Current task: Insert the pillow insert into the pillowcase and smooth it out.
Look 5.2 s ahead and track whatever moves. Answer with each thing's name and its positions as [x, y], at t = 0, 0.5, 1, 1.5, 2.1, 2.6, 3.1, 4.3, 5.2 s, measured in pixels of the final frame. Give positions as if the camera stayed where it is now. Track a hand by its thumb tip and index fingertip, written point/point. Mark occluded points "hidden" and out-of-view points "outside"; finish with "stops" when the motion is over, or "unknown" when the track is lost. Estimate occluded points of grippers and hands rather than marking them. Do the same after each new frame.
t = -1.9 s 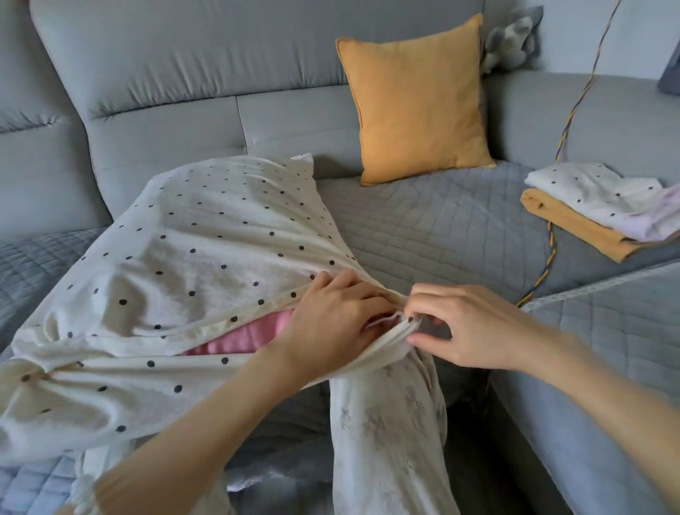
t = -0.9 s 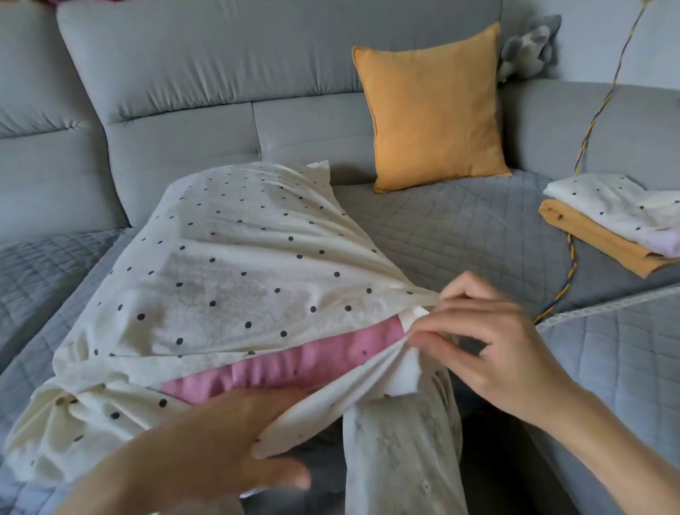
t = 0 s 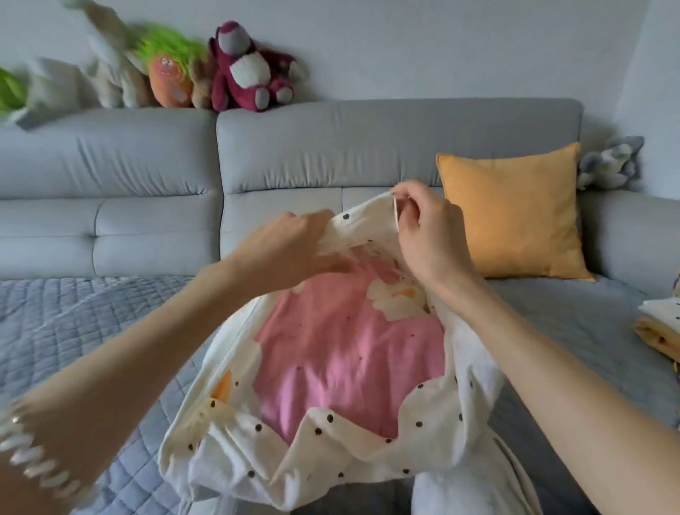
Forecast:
white polka-dot pillowcase: [329, 446] [386, 251] [347, 260] [344, 268] [343, 319] [330, 381] [328, 361] [334, 387] [327, 395]
pink patterned pillow insert: [345, 350] [344, 355] [345, 372] [332, 382] [351, 443] [412, 504] hidden hidden hidden
left hand: [356, 256]/[332, 239] [315, 189]/[336, 168] [277, 222]/[297, 214] [273, 242]/[294, 221] [266, 328]/[295, 306] [294, 491]/[295, 447] [257, 396]/[261, 380] outside/[186, 477] outside
right hand: [406, 192]/[388, 196] [299, 267]/[293, 260] [292, 309]/[303, 305] [270, 307]/[274, 296] [279, 383]/[273, 350] outside/[410, 500] [438, 367]/[454, 368] [457, 436]/[460, 439] outside/[567, 486]

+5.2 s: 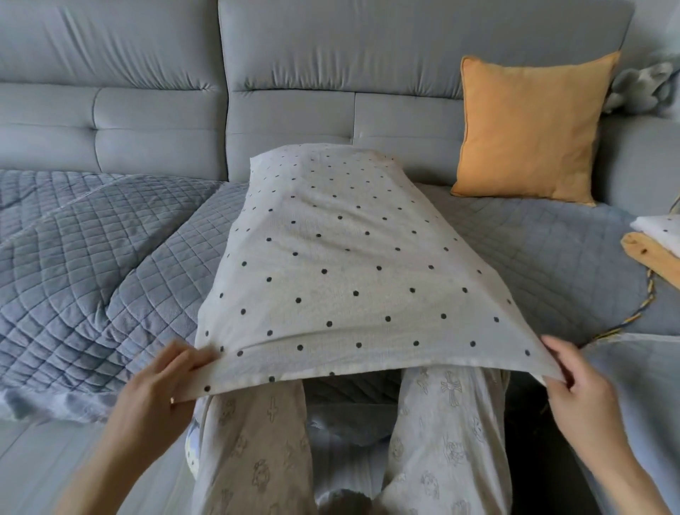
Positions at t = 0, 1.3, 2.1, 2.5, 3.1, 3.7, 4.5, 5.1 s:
white polka-dot pillowcase: [340, 265] [343, 264] [340, 223] [374, 147] [361, 198] [337, 206] [314, 205] [317, 213]
left hand: [192, 378]/[218, 353] [250, 202]/[247, 190] [295, 172]/[269, 194] [319, 140]/[312, 161] [303, 171]/[300, 161] [238, 168]/[236, 192] [251, 155]/[247, 172] [241, 159]/[243, 168]
right hand: [549, 372]/[536, 338] [473, 207]/[468, 204] [381, 185]/[388, 199] [386, 71]/[388, 60] [341, 159]/[341, 160] [342, 149]/[348, 154] [299, 153]/[313, 163] [298, 136]/[301, 146]

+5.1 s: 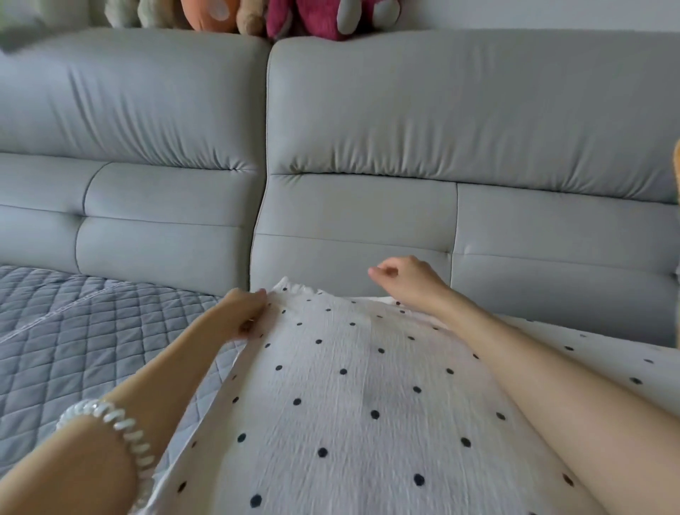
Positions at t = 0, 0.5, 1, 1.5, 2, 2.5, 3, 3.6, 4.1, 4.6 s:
white polka-dot pillowcase: [393, 414] outside outside outside outside [537, 510] [537, 510] [537, 510] [537, 510] outside
left hand: [265, 293]/[265, 310] [167, 485]/outside outside outside outside outside outside [463, 423]/[437, 362] [351, 316]/[340, 343] [332, 415]/[284, 363]
right hand: [369, 268]/[374, 285] outside/[371, 416] outside unknown

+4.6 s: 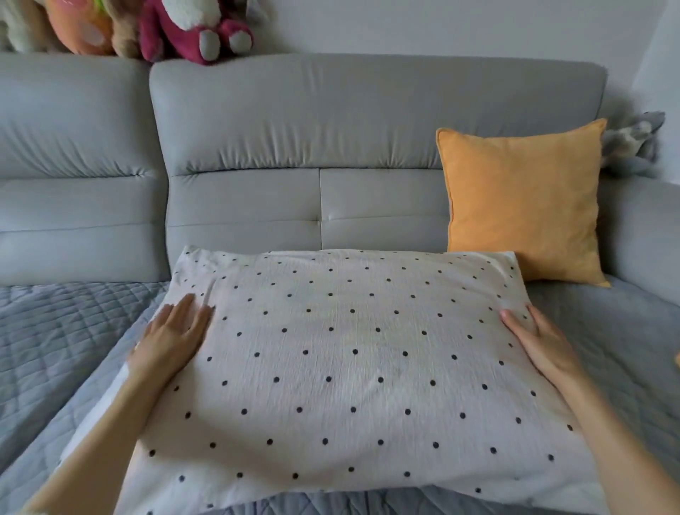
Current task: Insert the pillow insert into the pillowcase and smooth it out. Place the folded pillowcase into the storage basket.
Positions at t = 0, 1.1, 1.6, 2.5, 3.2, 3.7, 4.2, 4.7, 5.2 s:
white polka-dot pillowcase: [345, 361] [268, 229] [290, 239] [295, 233] [280, 228] stops
folded orange and dotted pillowcases: outside outside outside outside outside outside outside outside [453, 349]
left hand: [209, 308]/[188, 299] [83, 194]/[56, 183] [164, 237]/[148, 230] [186, 282]/[180, 272] [251, 259]/[243, 232] [422, 327]/[422, 294] [546, 375]/[533, 351] [540, 384]/[526, 365] [310, 411]/[306, 389]
right hand: [499, 305]/[522, 303] [443, 178]/[446, 167] [399, 211]/[417, 212] [379, 251]/[398, 235] [331, 248]/[342, 223] [480, 313]/[485, 281] outside outside [426, 367]/[431, 347]

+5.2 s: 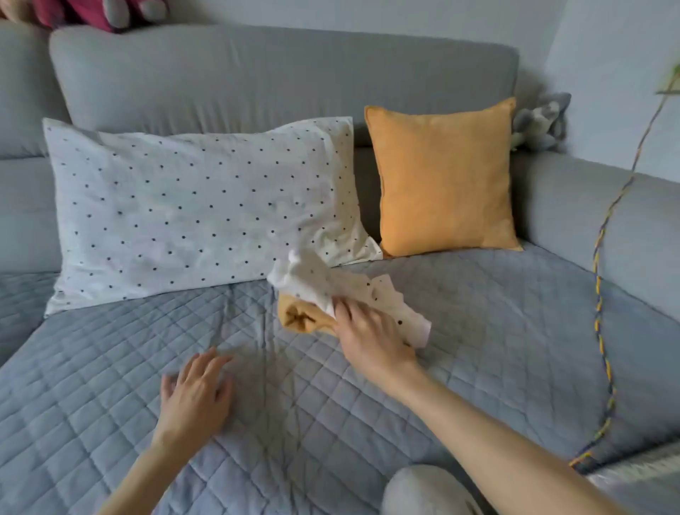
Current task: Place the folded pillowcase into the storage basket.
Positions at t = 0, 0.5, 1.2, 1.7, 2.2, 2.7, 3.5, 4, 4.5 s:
folded orange and dotted pillowcases: [345, 303] [307, 319] [223, 208] outside hidden hidden hidden hidden hidden
left hand: [231, 378]/[230, 360] [214, 361]/[218, 341] [132, 291]/[151, 283] unknown
right hand: [340, 327]/[342, 308] [328, 361]/[319, 320] [263, 283]/[258, 258] outside unknown

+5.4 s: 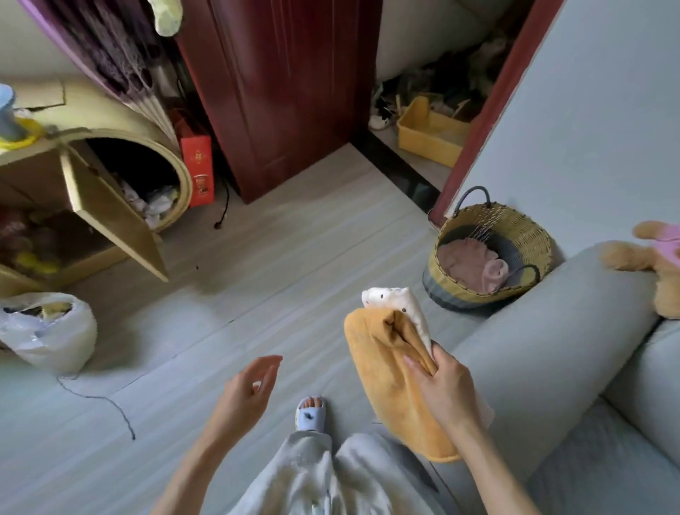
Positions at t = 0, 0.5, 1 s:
folded orange and dotted pillowcases: [404, 370] [436, 290] [508, 221]
left hand: [275, 369]/[288, 362] [364, 247]/[374, 246] [458, 168]/[464, 171]
right hand: [403, 353]/[413, 359] [444, 275]/[449, 284] [514, 213]/[519, 221]

